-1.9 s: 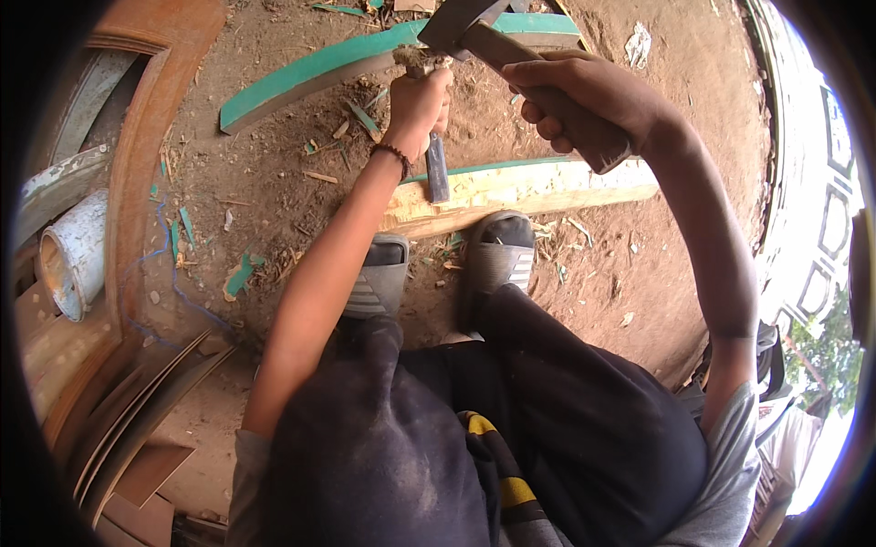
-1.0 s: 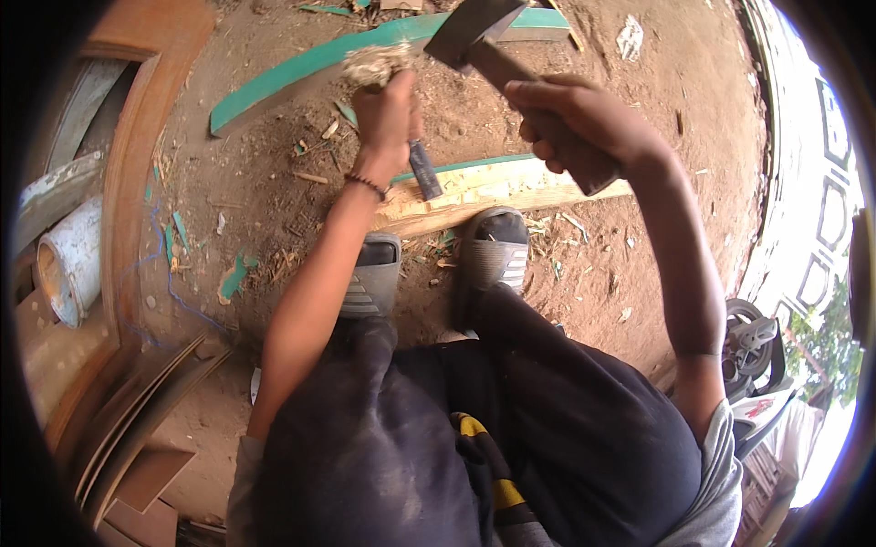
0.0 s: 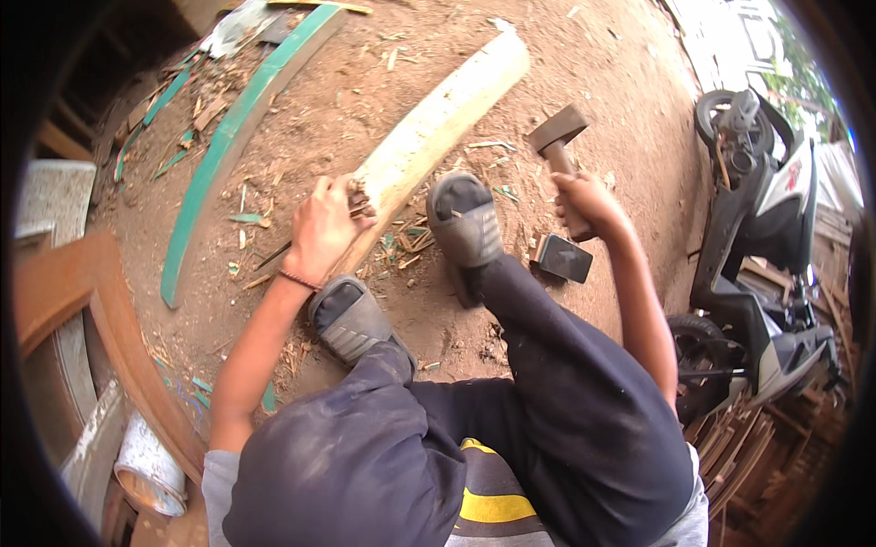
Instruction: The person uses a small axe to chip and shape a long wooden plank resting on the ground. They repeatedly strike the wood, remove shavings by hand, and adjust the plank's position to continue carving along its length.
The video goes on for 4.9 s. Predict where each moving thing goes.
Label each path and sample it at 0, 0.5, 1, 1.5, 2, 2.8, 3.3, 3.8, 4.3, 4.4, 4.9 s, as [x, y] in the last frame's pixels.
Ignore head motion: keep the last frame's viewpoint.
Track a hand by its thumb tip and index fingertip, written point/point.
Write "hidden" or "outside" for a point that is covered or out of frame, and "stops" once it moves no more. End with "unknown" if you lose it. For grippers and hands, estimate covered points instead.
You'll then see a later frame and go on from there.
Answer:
small axe with wooden handle: [563, 161] [552, 182] [542, 152] [555, 149] stops
chisel with frayed wooden handle: [322, 226] [315, 220] [280, 208] [257, 305] [257, 306] [262, 284] [251, 227] [269, 224] stops
long pale chipped wooden plank: [418, 144] [428, 134] [411, 129] [365, 162] [357, 185] stops
thin rusty nail: hidden hidden hidden hidden hidden hidden hidden hidden hidden [199, 139] [172, 153]
left hand: [370, 221]/[347, 181] [364, 218]/[335, 201] [330, 199]/[295, 190] [296, 291]/[263, 296] [295, 296]/[265, 301] [288, 276]/[268, 270] [264, 227]/[244, 208] [194, 151]/[205, 140] [201, 156]/[202, 151] [199, 157]/[199, 149] [174, 153]/[177, 150]
right hand: [551, 177]/[555, 185] [534, 171]/[531, 174] [532, 162]/[543, 167] [551, 156]/[568, 151] [462, 222]/[459, 217] [446, 257]/[442, 247] [450, 255]/[446, 245] stops

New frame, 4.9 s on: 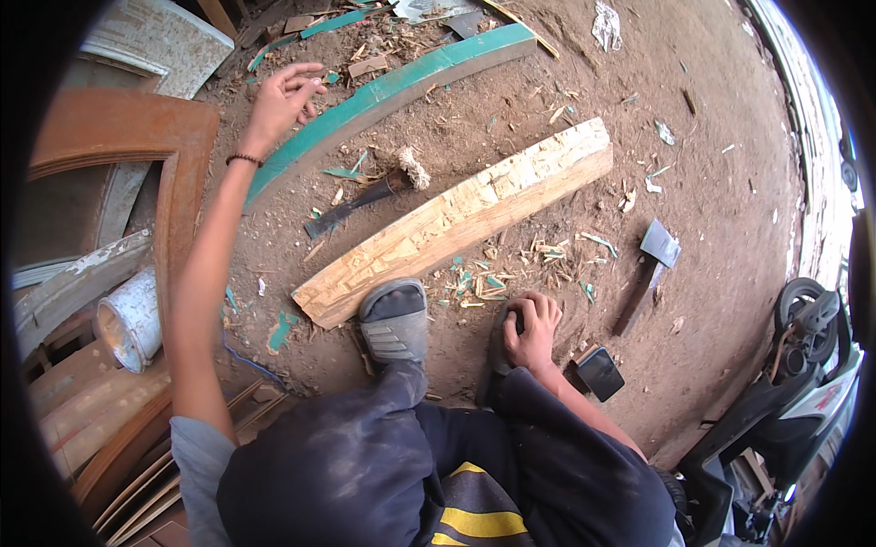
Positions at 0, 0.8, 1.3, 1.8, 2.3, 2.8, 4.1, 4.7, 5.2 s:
black smartphone: [600, 373] [600, 373] [591, 362] [592, 361] [592, 368] [588, 375] [566, 384] [580, 380] hidden
thin rusty nail: [315, 79] [436, 136] [467, 182] [488, 174] [483, 180] [489, 179] [496, 157] [487, 160] [282, 334]
left hand: [317, 81]/[321, 79] [444, 147]/[442, 144] [478, 186]/[474, 179] [488, 191]/[482, 183] [482, 197]/[476, 187] [490, 197]/[485, 186] [496, 170]/[489, 159] [486, 168]/[483, 158] [267, 330]/[284, 323]
right hand: [512, 317]/[514, 307] [578, 351]/[604, 323] [581, 383]/[610, 346] [582, 379]/[610, 346] [578, 387]/[609, 357] [571, 389]/[607, 365] [546, 394]/[583, 377] [568, 382]/[607, 358] [602, 146]/[607, 141]

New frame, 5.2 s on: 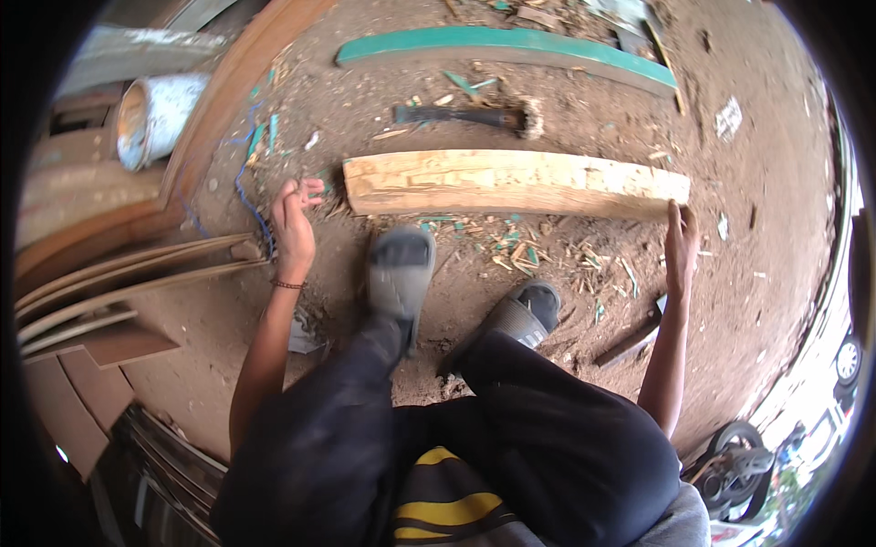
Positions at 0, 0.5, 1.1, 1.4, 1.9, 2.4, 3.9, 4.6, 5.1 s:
small axe with wooden handle: [638, 338] [638, 338] [638, 338] [638, 338] [638, 338] [638, 338] [656, 322] [648, 311] [640, 297]
long pale chipped wooden plank: [517, 182] [511, 173] [463, 174] [460, 174] [464, 172] [464, 172] [464, 172] [464, 172] [453, 177]
thin rusty nail: [309, 194] [337, 189] [287, 202] [290, 206] [341, 198] [350, 198] [465, 136] [377, 149] [394, 152]
left hand: [297, 183]/[317, 185] [337, 196]/[353, 200] [291, 210]/[296, 194] [291, 215]/[297, 200] [334, 203]/[353, 198] [349, 207]/[361, 205] [474, 146]/[471, 140] [388, 150]/[387, 139] [406, 158]/[405, 147]
right hand: [677, 202]/[678, 202] [691, 177]/[690, 197] [627, 157]/[637, 166] [616, 271]/[648, 255] [524, 395]/[571, 389] [538, 395]/[583, 380] [656, 320]/[649, 318] [630, 324]/[634, 327] [634, 293]/[631, 296]

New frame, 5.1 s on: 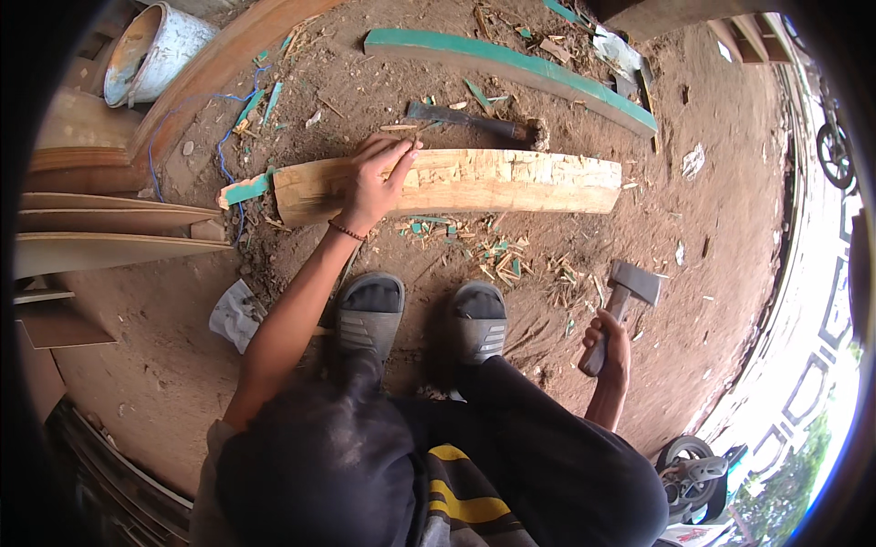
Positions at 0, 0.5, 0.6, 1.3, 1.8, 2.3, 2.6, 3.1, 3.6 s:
small axe with wooden handle: [616, 308] [478, 165] [419, 177] [469, 145] [408, 201] [463, 172] [401, 179] [394, 210] [424, 209]
thin rusty nail: [415, 141] [413, 148] [406, 151] [415, 154] [412, 158] [406, 163] stops
left hand: [413, 153]/[416, 141] [418, 156]/[416, 147] [418, 159]/[418, 148] [423, 163]/[422, 153] [421, 164]/[419, 142] [359, 149]/[349, 120] [361, 150]/[352, 126] stops
right hand: [606, 307]/[602, 310] [468, 209]/[484, 209] [442, 213]/[465, 216] [476, 206]/[488, 210] [466, 234]/[477, 247] [475, 213]/[481, 231] [460, 223]/[473, 230] [460, 237]/[470, 249] [462, 223]/[469, 237]

